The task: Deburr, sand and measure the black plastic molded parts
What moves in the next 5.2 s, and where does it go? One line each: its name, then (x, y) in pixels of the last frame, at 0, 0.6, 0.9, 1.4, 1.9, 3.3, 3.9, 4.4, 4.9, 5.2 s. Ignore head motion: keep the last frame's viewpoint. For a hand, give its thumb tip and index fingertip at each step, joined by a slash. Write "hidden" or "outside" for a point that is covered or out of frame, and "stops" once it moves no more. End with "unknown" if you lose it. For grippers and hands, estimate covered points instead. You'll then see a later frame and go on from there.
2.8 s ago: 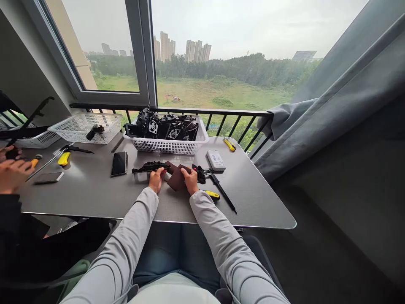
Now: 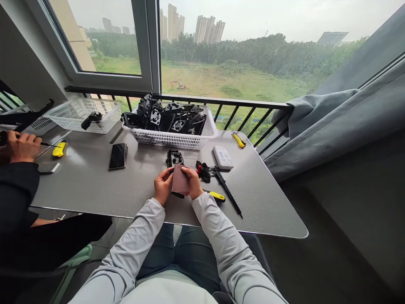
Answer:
black plastic molded frame: (174, 160) (173, 161) (170, 162) (169, 163) (167, 164) (164, 166) (167, 165) (178, 167) (171, 176) (170, 174)
folded reddish-brown sandpaper: (181, 181) (177, 187) (176, 186) (173, 188) (179, 184) (176, 185) (179, 187) (188, 180) (183, 187) (182, 182)
left hand: (176, 173)/(172, 169) (168, 168)/(169, 168) (170, 170)/(161, 171) (166, 172)/(160, 174) (170, 172)/(158, 173) (165, 170)/(154, 167) (168, 171)/(154, 165) (171, 173)/(163, 164) (173, 175)/(170, 173) (173, 180)/(169, 167)
right hand: (182, 168)/(180, 169) (176, 173)/(177, 177) (177, 173)/(179, 177) (174, 176)/(175, 180) (179, 172)/(182, 177) (176, 173)/(177, 177) (179, 173)/(180, 176) (193, 166)/(193, 170) (182, 174)/(184, 177) (184, 170)/(185, 173)

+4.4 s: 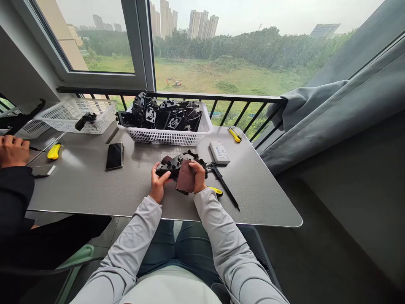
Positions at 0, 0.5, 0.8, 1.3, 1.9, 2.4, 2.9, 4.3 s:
black plastic molded frame: (175, 165) (168, 173) (168, 172) (162, 168) (161, 169) (161, 170) (156, 168) (174, 174)
folded reddish-brown sandpaper: (185, 177) (180, 184) (180, 179) (170, 189) (177, 186) (178, 181) (179, 162) (181, 161)
left hand: (168, 170)/(160, 162) (170, 172)/(168, 171) (170, 178)/(166, 164) (160, 166)/(158, 163) (164, 167)/(157, 164) (168, 172)/(157, 165) (152, 169)/(151, 163) (154, 170)/(148, 166)
right hand: (190, 163)/(190, 166) (179, 170)/(182, 173) (181, 167)/(182, 170) (169, 176)/(172, 180) (174, 172)/(181, 177) (180, 167)/(183, 172) (180, 162)/(190, 152) (178, 171)/(175, 165)

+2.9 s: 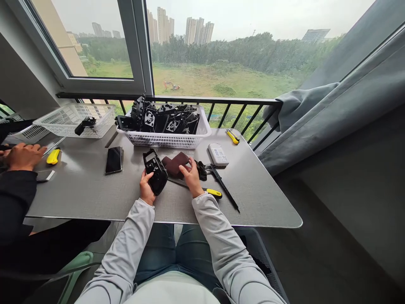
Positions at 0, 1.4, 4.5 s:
black plastic molded frame: (155, 171) (174, 177) (164, 178)
crumpled black sandpaper: (201, 171) (201, 171) (159, 180)
left hand: (152, 172)/(151, 166) (153, 174)/(147, 169) (157, 171)/(165, 176)
right hand: (179, 165)/(189, 155) (178, 173)/(174, 168) (161, 188)/(150, 179)

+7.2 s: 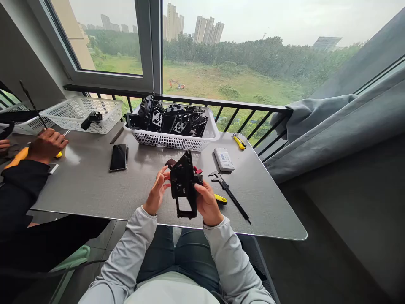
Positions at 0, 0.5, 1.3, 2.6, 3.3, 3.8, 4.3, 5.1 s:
black plastic molded frame: (184, 184) (175, 190) (175, 190) (165, 189) (171, 194) (166, 190) (168, 191) (170, 195)
crumpled black sandpaper: (198, 180) (196, 174) (195, 179) (184, 199) (184, 193) (194, 193) (183, 195) (192, 186)
left hand: (162, 174)/(170, 167) (183, 197)/(181, 187) (183, 204)/(180, 193) (166, 185)/(166, 179) (171, 181)/(175, 180) (161, 174)/(165, 177) (163, 177)/(168, 180) (162, 177)/(169, 184)
right hand: (193, 183)/(188, 179) (195, 181)/(189, 176) (195, 182)/(185, 175) (182, 196)/(173, 186) (184, 195)/(174, 187) (193, 191)/(187, 191) (179, 194)/(171, 191) (183, 186)/(184, 186)

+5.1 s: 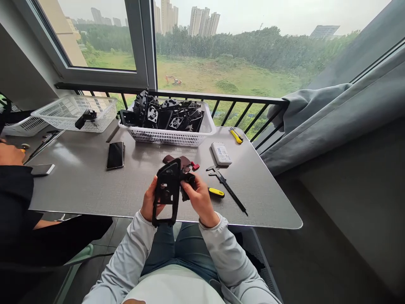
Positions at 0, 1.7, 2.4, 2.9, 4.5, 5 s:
black plastic molded frame: (167, 191) hidden (158, 185) (159, 184) (164, 161) (163, 166)
crumpled black sandpaper: (188, 182) (177, 187) (163, 208) (178, 210) (197, 160) (198, 159)
black caliper: (227, 187) (227, 187) (227, 187) (227, 187) (227, 187) (220, 177)
right hand: (180, 182)/(181, 181) (180, 191)/(169, 179) (173, 213)/(154, 206) (185, 214)/(171, 208) (196, 168)/(193, 161) (223, 182)/(222, 179)

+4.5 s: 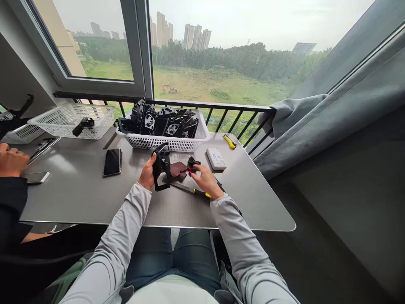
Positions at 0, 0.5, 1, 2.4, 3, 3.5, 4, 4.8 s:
black plastic molded frame: (161, 166) (160, 171) (163, 175) (161, 183) (161, 179) (165, 165) (160, 174) (159, 162)
black caliper: (221, 187) (216, 182) (215, 182) (184, 164) stops
left hand: (156, 153)/(160, 152) (155, 159)/(158, 159) (159, 160)/(160, 165) (162, 171)/(167, 171) (162, 169)/(167, 167) (162, 168)/(160, 162) (154, 163)/(165, 165) (161, 165)/(160, 159)
right hand: (192, 173)/(190, 166) (218, 186)/(218, 183) (219, 188)/(217, 181) (181, 174)/(181, 166) (182, 171)/(184, 164) (182, 172)/(182, 167) (177, 178)/(176, 169) (181, 172)/(182, 164)

